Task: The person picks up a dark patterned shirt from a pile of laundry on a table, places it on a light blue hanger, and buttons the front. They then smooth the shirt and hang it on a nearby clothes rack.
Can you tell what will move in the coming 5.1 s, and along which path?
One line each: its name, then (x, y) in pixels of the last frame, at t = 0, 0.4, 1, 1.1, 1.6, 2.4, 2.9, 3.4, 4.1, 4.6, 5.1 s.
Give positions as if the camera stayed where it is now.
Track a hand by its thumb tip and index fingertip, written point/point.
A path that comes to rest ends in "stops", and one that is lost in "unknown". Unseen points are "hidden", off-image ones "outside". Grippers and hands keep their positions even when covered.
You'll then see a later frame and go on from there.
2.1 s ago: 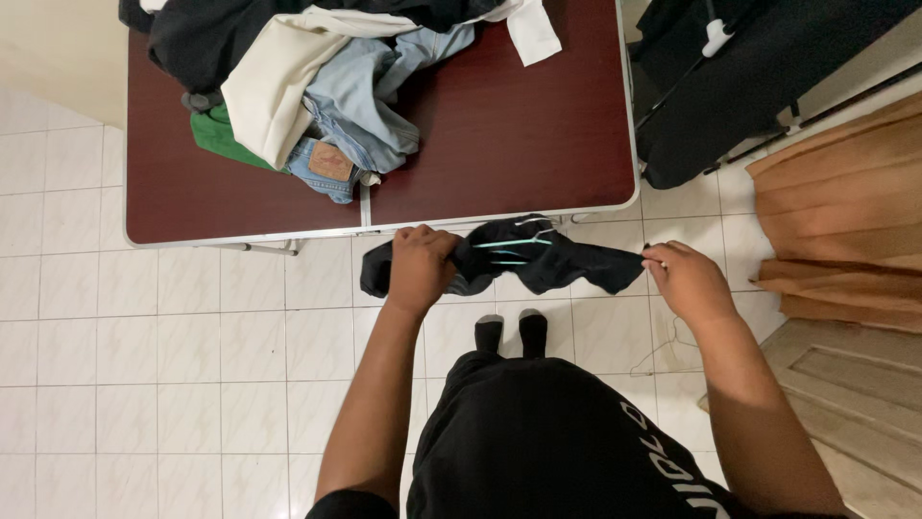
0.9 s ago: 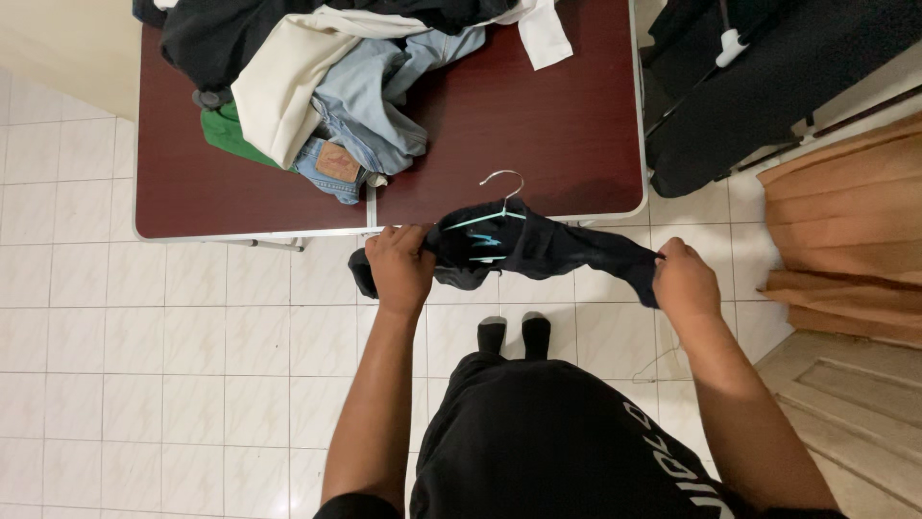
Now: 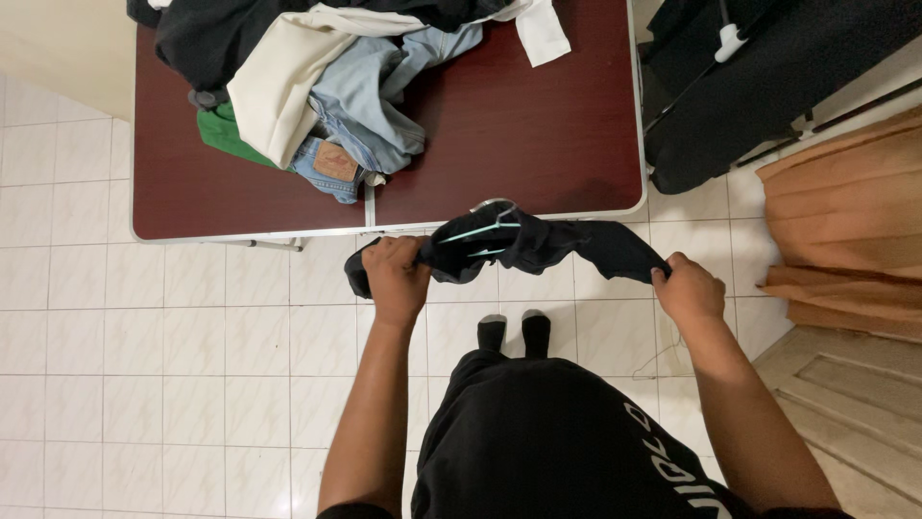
dark patterned shirt: (521, 248) (535, 249) (553, 263) (555, 263) (554, 258) (525, 257) (501, 259) (502, 256) (514, 264) (535, 263) (567, 261)
light blue hanger: (493, 228) (538, 243) (548, 250) (549, 250) (545, 245) (508, 243) (470, 235) (491, 242) (509, 249) (535, 249) (561, 244)
left hand: (427, 256)/(429, 246) (468, 262)/(476, 249) (490, 266)/(502, 248) (489, 269)/(502, 249) (482, 262)/(494, 250) (445, 255)/(458, 237) (412, 257)/(420, 242) (435, 255)/(439, 242) (449, 262)/(456, 248) (475, 264)/(486, 243) (516, 270)/(513, 238)
right hand: (654, 271)/(670, 271) (595, 268)/(608, 222) (592, 260)/(582, 243) (595, 258)/(590, 246) (613, 259)/(601, 236) (619, 274)/(616, 257) (660, 269)/(653, 265) (615, 262)/(618, 249) (633, 269)/(638, 258) (595, 266)/(593, 252) (623, 259)/(621, 249)

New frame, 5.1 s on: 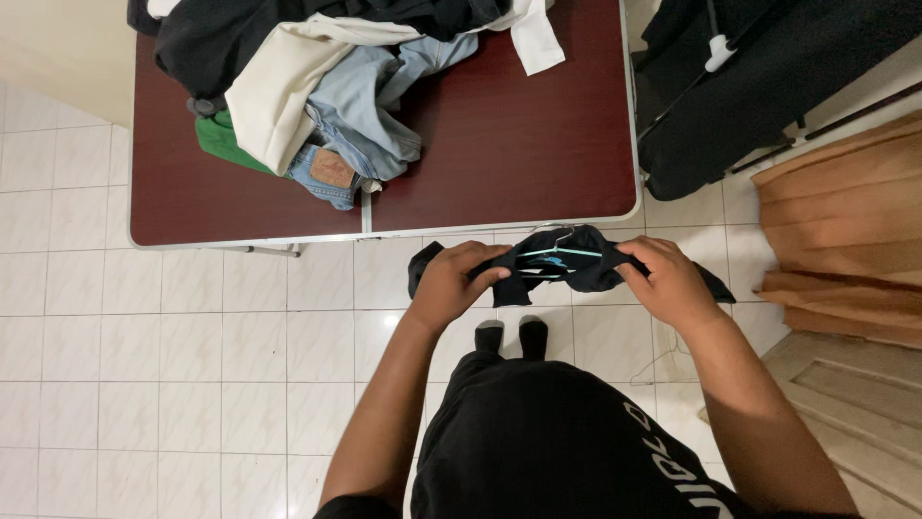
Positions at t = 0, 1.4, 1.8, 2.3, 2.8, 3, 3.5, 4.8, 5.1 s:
dark patterned shirt: (562, 268) (558, 259) (545, 227) (520, 148) (508, 138) (503, 143) (499, 160) (516, 184) (512, 187)
light blue hanger: (556, 251) (619, 228) (596, 171) (561, 50) (519, 54) (510, 60) (497, 68) (504, 74) (504, 74)
left hand: (512, 278)/(509, 246) (412, 264)/(416, 262) (402, 254)/(403, 251) (374, 162)/(376, 156) (383, 147)/(383, 142) (370, 162)/(367, 158) (470, 202)/(468, 188) (502, 156)/(497, 166) (506, 160)/(499, 159)
right hand: (617, 265)/(615, 256) (679, 254)/(681, 240) (651, 200)/(653, 188) (611, 84)/(616, 81) (562, 79)/(570, 74) (552, 80)/(560, 77) (537, 93)/(549, 75) (510, 168)/(515, 142) (516, 162)/(516, 150)

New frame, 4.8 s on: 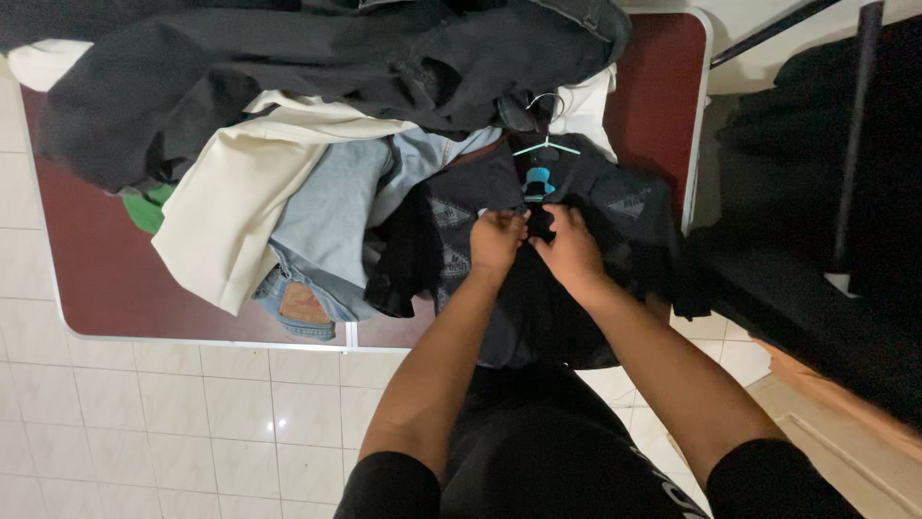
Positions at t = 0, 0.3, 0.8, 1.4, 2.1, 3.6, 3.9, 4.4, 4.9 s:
left hand: (526, 215)/(516, 220) (529, 216)/(520, 208) (533, 225)/(529, 224) (537, 222)/(529, 219) (531, 220)/(528, 219) (535, 223)/(531, 219) (541, 221)/(538, 217) stops
right hand: (535, 240)/(545, 206) (543, 229)/(544, 211) (540, 232)/(555, 216) (554, 224)/(559, 217) (542, 235)/(551, 219) (560, 220)/(566, 213) stops

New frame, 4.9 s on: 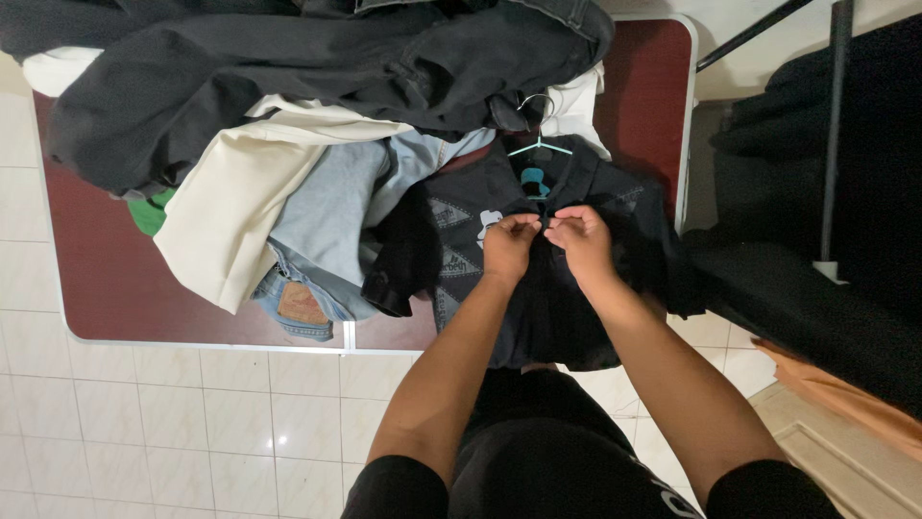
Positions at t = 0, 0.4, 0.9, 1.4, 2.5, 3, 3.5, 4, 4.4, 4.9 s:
left hand: (538, 224)/(537, 221) (535, 223)/(536, 219) (537, 220)/(538, 221) (536, 220)/(533, 219) (538, 223)/(530, 215) (535, 223)/(518, 225) (538, 238)/(526, 230) (521, 316)/(509, 286) (487, 317)/(465, 282) (440, 292)/(413, 269)
right hand: (557, 225)/(559, 215) (546, 223)/(557, 218) (547, 225)/(560, 219) (546, 225)/(562, 221) (553, 222)/(568, 220) (552, 222)/(571, 221) (551, 230)/(557, 222) (553, 306)/(559, 266) (555, 324)/(567, 269) (580, 304)/(612, 261)

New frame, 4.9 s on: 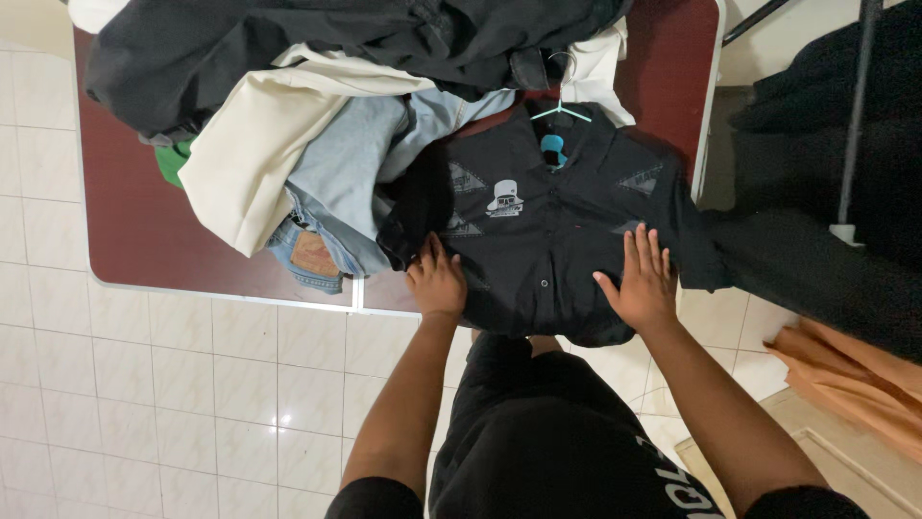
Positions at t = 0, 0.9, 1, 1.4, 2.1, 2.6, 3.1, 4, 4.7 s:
left hand: (457, 258)/(432, 233) (559, 321)/(557, 275) (560, 322)/(558, 275) (560, 322)/(564, 282) (558, 285)/(571, 246) (566, 256)/(561, 218) (586, 201)/(576, 150) (496, 274)/(465, 241) (465, 274)/(437, 245)
right hand: (597, 274)/(632, 233) (570, 271)/(566, 235) (572, 255)/(570, 215) (571, 198)/(572, 168) (578, 247)/(573, 216) (615, 197)/(645, 162) (606, 193)/(635, 150) (507, 273)/(506, 234) (534, 288)/(536, 240)

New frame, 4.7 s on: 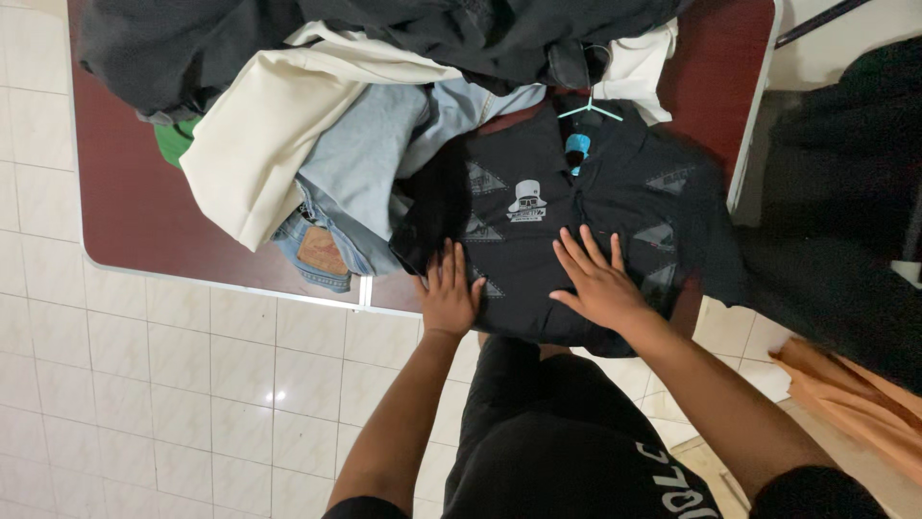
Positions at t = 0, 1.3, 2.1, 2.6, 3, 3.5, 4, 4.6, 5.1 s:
left hand: (482, 277)/(454, 244) (476, 317)/(446, 308) (465, 310)/(455, 322) (447, 303)/(444, 310) (472, 301)/(461, 281) (499, 266)/(468, 230) (510, 217)/(486, 172) (524, 246)/(502, 203) (525, 244)/(505, 202)
right hand: (554, 296)/(559, 245) (555, 332)/(575, 321) (562, 330)/(574, 327) (563, 300)/(577, 298) (549, 294)/(559, 270) (528, 276)/(560, 231) (532, 216)/(546, 166) (605, 185)/(612, 163) (632, 157)/(644, 131)

